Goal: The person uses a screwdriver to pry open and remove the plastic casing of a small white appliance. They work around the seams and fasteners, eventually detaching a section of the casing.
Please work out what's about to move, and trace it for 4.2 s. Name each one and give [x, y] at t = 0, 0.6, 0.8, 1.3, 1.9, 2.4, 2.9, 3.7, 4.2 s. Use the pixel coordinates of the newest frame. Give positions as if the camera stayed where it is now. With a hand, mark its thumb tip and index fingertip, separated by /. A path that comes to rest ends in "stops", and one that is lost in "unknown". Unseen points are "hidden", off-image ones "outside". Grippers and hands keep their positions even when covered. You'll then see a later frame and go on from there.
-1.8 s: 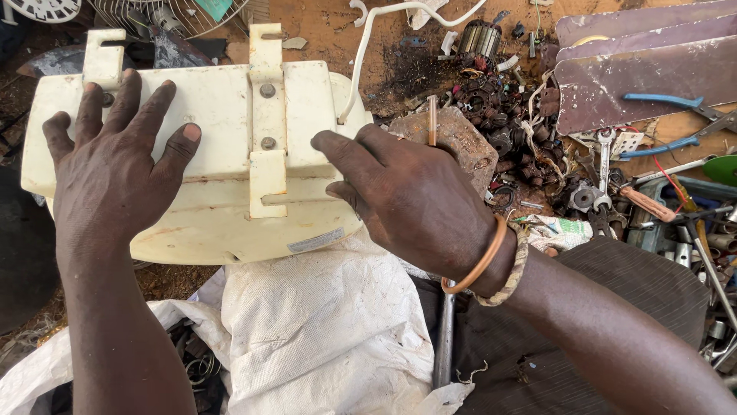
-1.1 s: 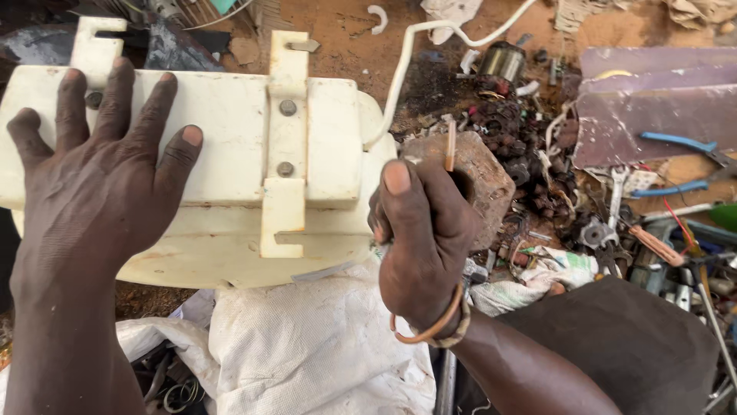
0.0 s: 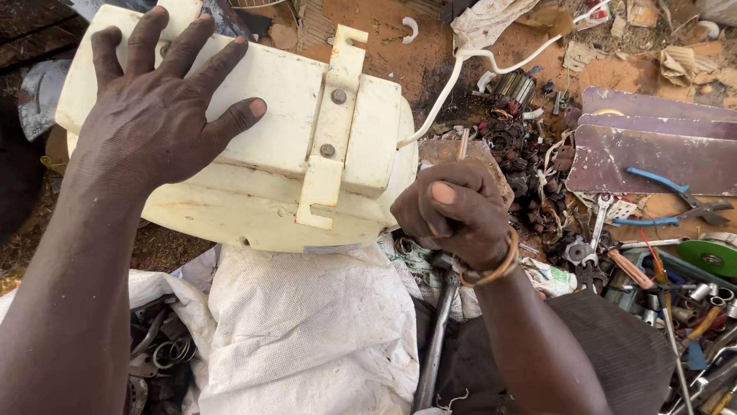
green-handled screwdriver: [426, 210] [428, 212] [417, 218] [431, 214] [430, 221] [400, 218] [380, 224] hidden hidden
left hand: [252, 113]/[230, 45] [259, 96]/[236, 31] [252, 100]/[232, 41] [253, 93]/[232, 37] [254, 94]/[228, 35] [256, 99]/[229, 31] [253, 99]/[229, 38] [255, 101]/[235, 28] [256, 100]/[232, 37]
right hand: [435, 191]/[420, 226] [470, 176]/[445, 196] [470, 189]/[443, 212] [490, 194]/[458, 210] [505, 199]/[470, 225] [473, 191]/[443, 223] [446, 189]/[437, 224] [420, 255]/[408, 225] [432, 223]/[463, 231]

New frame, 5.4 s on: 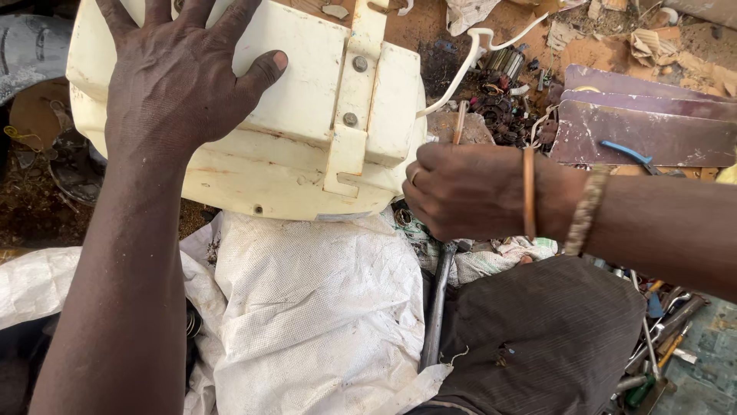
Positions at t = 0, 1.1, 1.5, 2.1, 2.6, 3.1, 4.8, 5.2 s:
cream plastic appliance with brackets and cord: [251, 110] [250, 111] [248, 101] [248, 103] [350, 139] [361, 145] [290, 111] [270, 114]
green-handled screwdriver: hidden hidden [445, 182] [405, 161] [375, 144] [349, 131] [431, 159] [449, 177]
left hand: [275, 57]/outside [272, 64]/outside [279, 57]/outside [271, 64]/outside [363, 178]/[372, 149] [364, 167]/[367, 149] [431, 187]/[426, 159] [421, 196]/[424, 170]
right hand: [434, 203]/[462, 192] [434, 201]/[456, 195] [445, 192]/[461, 169] [426, 200]/[451, 179] [375, 173]/[389, 134] outside unknown

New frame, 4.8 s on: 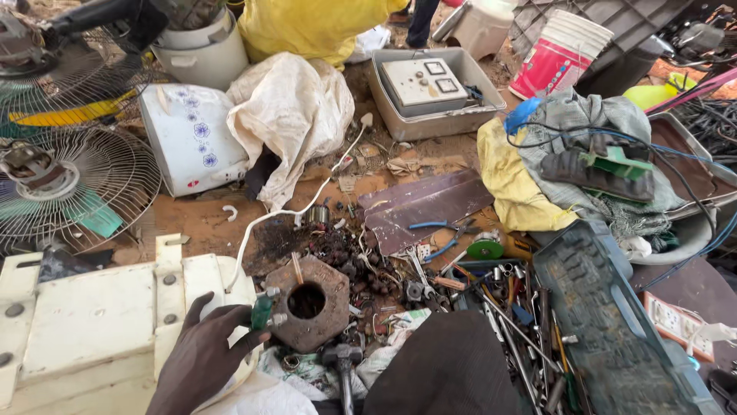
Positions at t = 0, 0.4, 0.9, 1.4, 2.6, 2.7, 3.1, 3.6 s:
cream plastic appliance with brackets and cord: [121, 340] [102, 352] [92, 354] [89, 355] [155, 336] [153, 335] [100, 348] [97, 348]
green-handled screwdriver: [261, 312] [264, 320] hidden hidden hidden [249, 333] [270, 322] [293, 319]
left hand: [268, 333]/[262, 313] [265, 343]/[263, 322] [273, 343]/[266, 318] [275, 352]/[269, 335] [255, 352]/[250, 337] [244, 347]/[246, 315] [163, 306]/[145, 285] [155, 308]/[141, 286]
right hand: [595, 65]/[604, 21] [259, 347]/[274, 269] [265, 340]/[287, 312] [253, 352]/[237, 328] [246, 349]/[229, 340] [239, 354]/[217, 329] [252, 353]/[256, 333] [274, 335]/[269, 324]

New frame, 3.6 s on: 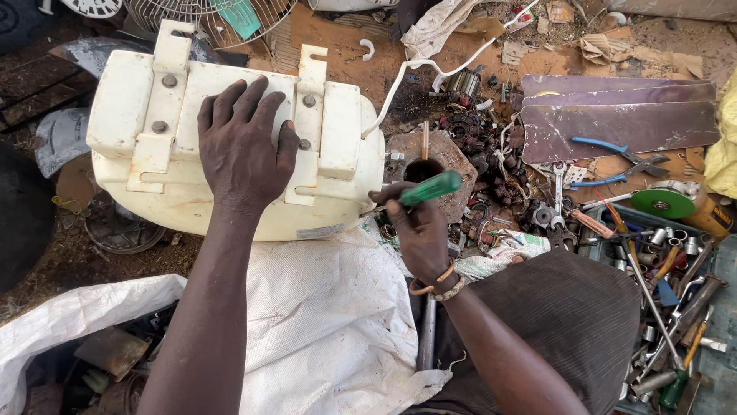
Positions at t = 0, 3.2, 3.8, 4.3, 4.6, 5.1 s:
cream plastic appliance with brackets and cord: [233, 148] hidden [284, 128] [307, 112] [306, 110] [299, 121]
green-handled screwdriver: [417, 194] [228, 210] [205, 215] [275, 176] [288, 174] [277, 181]
right hand: [393, 202]/[390, 189] [224, 177]/[253, 168] [199, 161]/[220, 202] [301, 129]/[312, 183] [294, 91]/[314, 152] [288, 121]/[292, 162]

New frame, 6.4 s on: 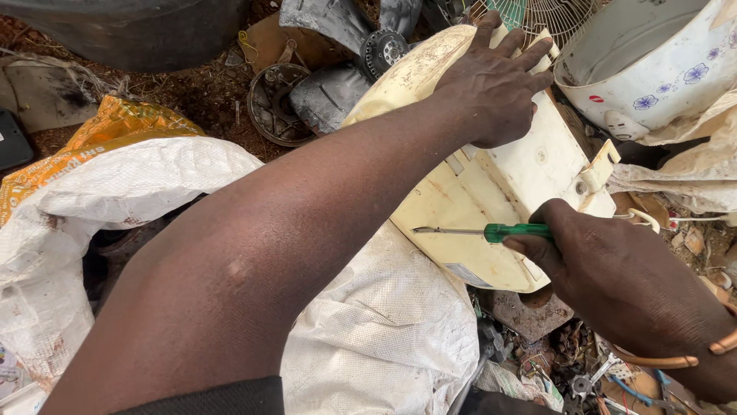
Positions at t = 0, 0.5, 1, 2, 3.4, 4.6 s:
green-handled screwdriver: [502, 233] [489, 238] [500, 235] [501, 223] [504, 237] [566, 336]
left hand: [525, 97]/[547, 70] [526, 98]/[547, 70] [524, 99]/[543, 72] [404, 244]/[402, 224] [416, 233]/[416, 229] [425, 232]/[419, 230]
right hand: [526, 252]/[541, 241] [505, 276]/[497, 226] [525, 264]/[526, 239] [468, 222]/[496, 207] [464, 233]/[473, 226] [513, 312]/[532, 300]

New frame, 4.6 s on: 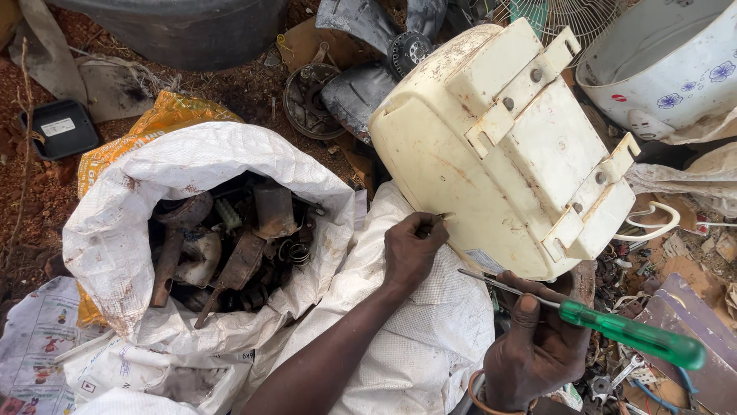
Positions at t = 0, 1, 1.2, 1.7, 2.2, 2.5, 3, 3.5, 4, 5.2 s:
cream plastic appliance with brackets and cord: [504, 150] [504, 150] [504, 150] [504, 150] [504, 150] [504, 150] [504, 150] [504, 150] [504, 150] [486, 156]
green-handled screwdriver: [582, 315] [570, 317] [561, 306] [563, 271] [530, 223] [529, 215] [527, 211] [501, 255] [613, 204] [472, 74]
left hand: [446, 223]/[440, 222] [438, 218]/[434, 221] [440, 221]/[435, 224] [436, 224]/[432, 223] [440, 228]/[437, 225] [440, 227]/[439, 226] [439, 225]/[438, 226] [378, 245]/[372, 244] [393, 193]/[373, 147] [437, 172]/[397, 113]
right hand: [530, 292]/[549, 281] [520, 304]/[533, 295] [518, 295]/[532, 285] [519, 255]/[534, 249] [490, 219]/[506, 219] [487, 214]/[504, 207] [484, 214]/[493, 204] [446, 248]/[459, 234] [592, 194]/[624, 166] [459, 82]/[516, 27]

